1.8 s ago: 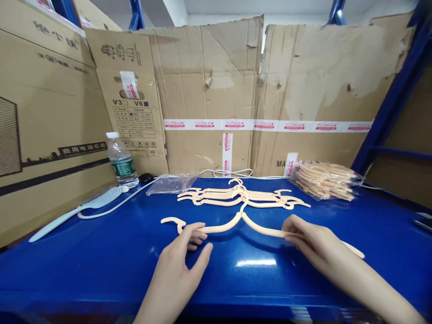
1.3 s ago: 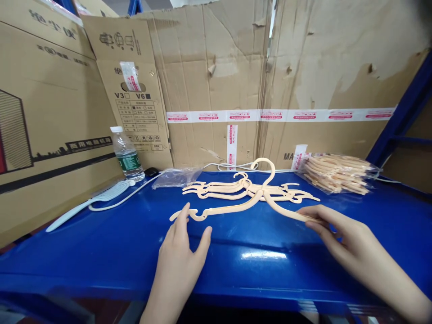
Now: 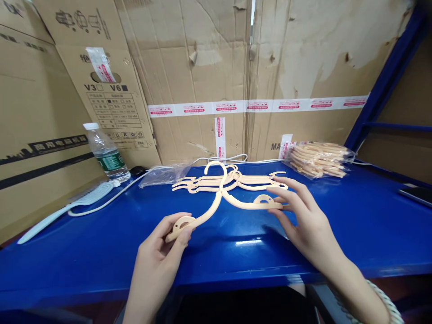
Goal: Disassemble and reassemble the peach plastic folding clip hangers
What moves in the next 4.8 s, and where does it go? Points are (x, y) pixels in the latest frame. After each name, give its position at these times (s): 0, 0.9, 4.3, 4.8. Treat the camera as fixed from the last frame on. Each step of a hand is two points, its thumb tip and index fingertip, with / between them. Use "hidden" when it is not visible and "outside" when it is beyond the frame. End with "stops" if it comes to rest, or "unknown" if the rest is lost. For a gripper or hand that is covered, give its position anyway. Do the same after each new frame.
peach folding clip hanger: (221, 193) (237, 226) stops
left hand: (192, 224)/(189, 218) (226, 217)/(221, 211) unknown
right hand: (276, 206)/(267, 192) (251, 223)/(247, 229) (251, 221)/(243, 201) (269, 181)/(260, 181)

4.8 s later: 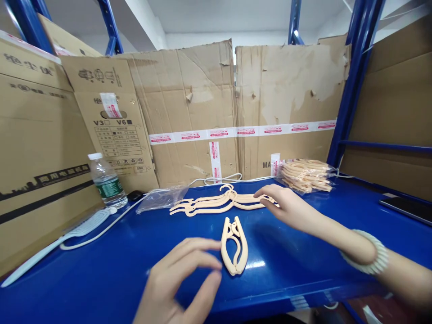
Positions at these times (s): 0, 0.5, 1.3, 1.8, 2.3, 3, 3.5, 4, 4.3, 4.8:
peach folding clip hanger: (233, 204) (233, 205) (254, 202) (242, 205) (230, 218) (223, 209) (226, 221) (240, 266) (225, 261) (235, 240)
left hand: (215, 259)/(218, 266) (212, 248)/(215, 238) (206, 247)/(202, 234) (186, 236)/(168, 219) (195, 243)/(192, 230) (194, 243)/(187, 232) (191, 239)/(178, 226) (201, 239)/(191, 232) (209, 241)/(200, 238) (223, 247)/(220, 237)
right hand: (262, 201)/(253, 201) (257, 206)/(254, 208) (285, 223)/(284, 219) (276, 231)/(271, 228) (274, 222)/(267, 218) (273, 221)/(269, 216) (277, 217)/(276, 201) (272, 220)/(275, 217) (246, 254)/(241, 248) (249, 247)/(236, 243)

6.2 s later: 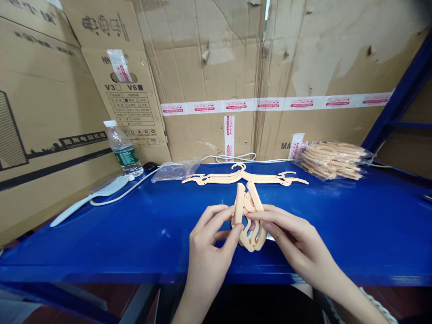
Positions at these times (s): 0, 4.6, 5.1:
left hand: (239, 223)/(244, 209) (272, 271)/(256, 228) (268, 272)/(251, 224)

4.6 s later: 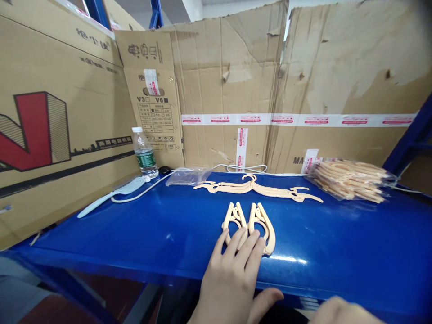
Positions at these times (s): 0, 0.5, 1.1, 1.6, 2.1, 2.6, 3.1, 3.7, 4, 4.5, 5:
peach folding clip hanger: (234, 223) (231, 220) (223, 214) stops
peach folding clip hanger: (261, 228) (257, 224) (246, 219) stops
peach folding clip hanger: (252, 188) (252, 188) (252, 187) (256, 183) (291, 175) (283, 190) (272, 199) (259, 210) (258, 212) (253, 205) (259, 238)
left hand: (282, 289)/(267, 241) (279, 289)/(262, 236) (255, 265)/(251, 235) (248, 261)/(250, 239) (222, 229)/(217, 206) (223, 231)/(204, 200) (214, 222)/(187, 196) (220, 227)/(216, 210) (220, 227)/(216, 213) (217, 225)/(215, 212) (213, 220)/(203, 204)

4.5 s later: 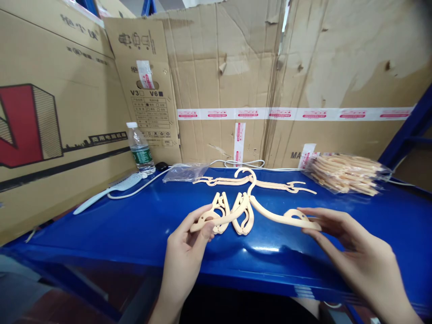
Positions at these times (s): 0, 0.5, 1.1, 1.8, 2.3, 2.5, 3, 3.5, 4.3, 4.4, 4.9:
peach folding clip hanger: (248, 199) (255, 231) (259, 239) (257, 234) (255, 231) (253, 232) (271, 221) (264, 216) (259, 212) stops
left hand: (213, 219)/(211, 206) (209, 214)/(199, 199) (241, 218)/(233, 200) (245, 233)/(249, 227) (246, 231)/(251, 227) (244, 231)/(253, 227) (239, 229)/(241, 210) (261, 246)/(264, 226) (261, 251)/(268, 231) (261, 252)/(269, 230) (262, 255)/(270, 233)
right hand: (306, 228)/(304, 212) (315, 215)/(314, 199) (271, 226)/(267, 230) (261, 233)/(256, 231) (268, 228)/(258, 230) (264, 229)/(251, 226) (267, 226)/(265, 207) (269, 242)/(256, 223) (288, 194)/(280, 188) (284, 192)/(276, 186) (279, 191)/(282, 195)

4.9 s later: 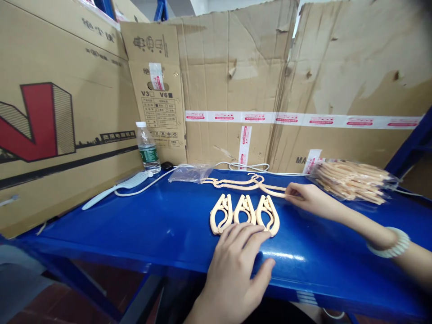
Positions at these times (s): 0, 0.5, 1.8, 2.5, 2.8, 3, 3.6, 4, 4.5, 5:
peach folding clip hanger: (260, 185) (297, 178) (260, 216) (261, 219) (272, 205) (272, 238) (260, 231) (263, 225) (264, 227) (273, 230)
left hand: (269, 258)/(278, 236) (220, 221)/(210, 198) (219, 224)/(213, 209) (221, 223)/(206, 203) (226, 208)/(206, 192) (233, 209)/(221, 197) (245, 220)/(238, 206) (252, 228)/(243, 198) (254, 227)/(248, 204) (256, 231)/(257, 208)
right hand: (284, 196)/(287, 200) (337, 221)/(340, 214) (336, 243)/(311, 225) (315, 224)/(306, 210) (337, 197)/(344, 191) (326, 201)/(333, 198) (272, 226)/(265, 226) (273, 223)/(265, 223) (275, 224)/(265, 226) (282, 223)/(265, 216)

